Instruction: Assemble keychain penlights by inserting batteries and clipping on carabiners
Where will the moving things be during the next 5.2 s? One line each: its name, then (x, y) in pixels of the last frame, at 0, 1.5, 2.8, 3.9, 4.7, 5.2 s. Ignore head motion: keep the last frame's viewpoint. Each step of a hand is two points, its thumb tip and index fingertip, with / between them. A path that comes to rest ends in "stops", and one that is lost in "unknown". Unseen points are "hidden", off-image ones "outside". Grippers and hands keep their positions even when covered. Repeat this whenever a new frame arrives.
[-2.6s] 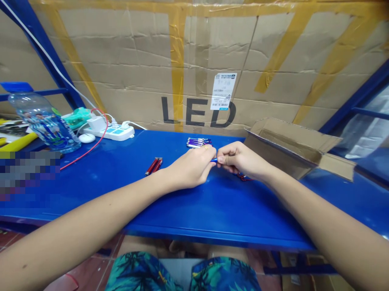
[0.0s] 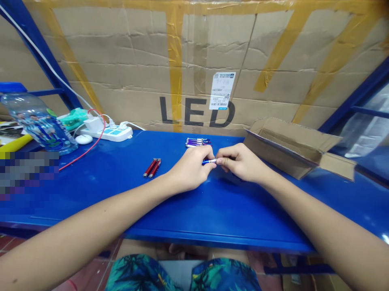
blue penlight: (209, 162) (212, 157) (212, 162) (211, 149) hidden hidden
small open cardboard box: (291, 150) (291, 150) (291, 150) (291, 150) (291, 150) (299, 135)
left hand: (215, 163)/(210, 164) (211, 157)/(213, 162) (211, 160)/(212, 165) (212, 152)/(217, 149) (208, 149)/(210, 152) (210, 148)/(207, 153)
right hand: (216, 161)/(226, 170) (219, 157)/(225, 166) (217, 161)/(226, 170) (218, 152)/(224, 158) (295, 142)/(285, 142) unknown

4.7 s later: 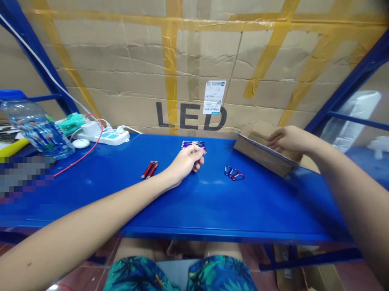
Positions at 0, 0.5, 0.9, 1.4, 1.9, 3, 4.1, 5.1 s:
small open cardboard box: (270, 149) (275, 138) (279, 128) (222, 140) (237, 138) stops
left hand: (202, 152)/(204, 154) (203, 151)/(201, 155) (203, 148)/(196, 154) (188, 132)/(180, 143) (216, 139)/(218, 137) (236, 143)/(236, 147) (230, 150)/(236, 152) (229, 150)/(232, 153)

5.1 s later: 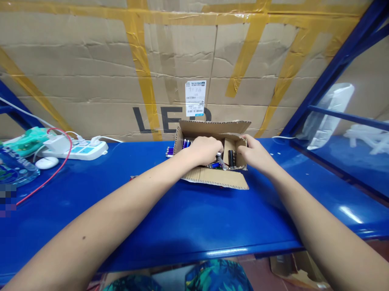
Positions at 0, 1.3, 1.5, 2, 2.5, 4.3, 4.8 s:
small open cardboard box: (213, 153) (213, 152) (217, 149) (220, 146) (219, 149) (231, 145) (231, 145)
left hand: (213, 156)/(217, 159) (208, 157)/(210, 157) (210, 154)/(210, 154) (216, 147)/(216, 149) (219, 142)/(218, 141) (220, 137)/(222, 137) (216, 135)/(221, 135)
right hand: (239, 149)/(234, 143) (241, 149)/(237, 143) (242, 149)/(239, 143) (245, 150)/(243, 144) (246, 149)/(242, 143) (258, 146)/(253, 139) (258, 145)/(253, 139)

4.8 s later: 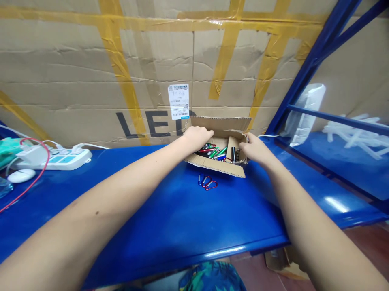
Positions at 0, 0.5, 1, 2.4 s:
left hand: (200, 138)/(206, 137) (199, 145)/(199, 143) (207, 139)/(210, 137) (208, 154)/(211, 164)

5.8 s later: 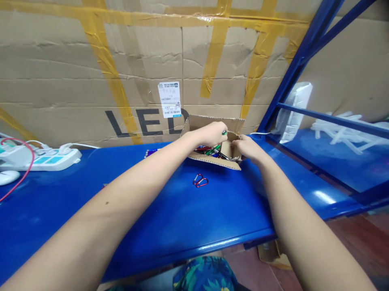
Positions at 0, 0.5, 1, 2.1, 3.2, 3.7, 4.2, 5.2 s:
green penlight: (224, 133) (154, 145) (150, 183) (141, 171) (169, 156) (167, 169) (168, 168) (163, 173)
left hand: (224, 139)/(222, 144) (167, 151)/(165, 157) (152, 185)/(150, 189) (146, 174)/(148, 175) (122, 144)/(130, 150) (143, 190)/(149, 191) (145, 194)/(144, 198) (156, 181)/(161, 175)

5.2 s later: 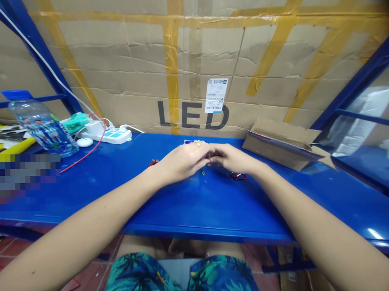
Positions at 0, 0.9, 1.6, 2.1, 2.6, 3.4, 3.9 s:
green penlight: (212, 155) (209, 156) (206, 155) (215, 158) (212, 158) (219, 152) (214, 153)
left hand: (208, 159)/(213, 155) (207, 159)/(206, 161) (204, 155)/(204, 155) (200, 158)/(201, 160) (199, 158)/(202, 161) (208, 157)/(209, 160) (208, 151)/(210, 153)
right hand: (210, 161)/(207, 161) (211, 162)/(208, 160) (205, 163)/(203, 161) (217, 160)/(215, 160) (209, 157)/(211, 161) (219, 154)/(216, 152) (214, 157)/(213, 154)

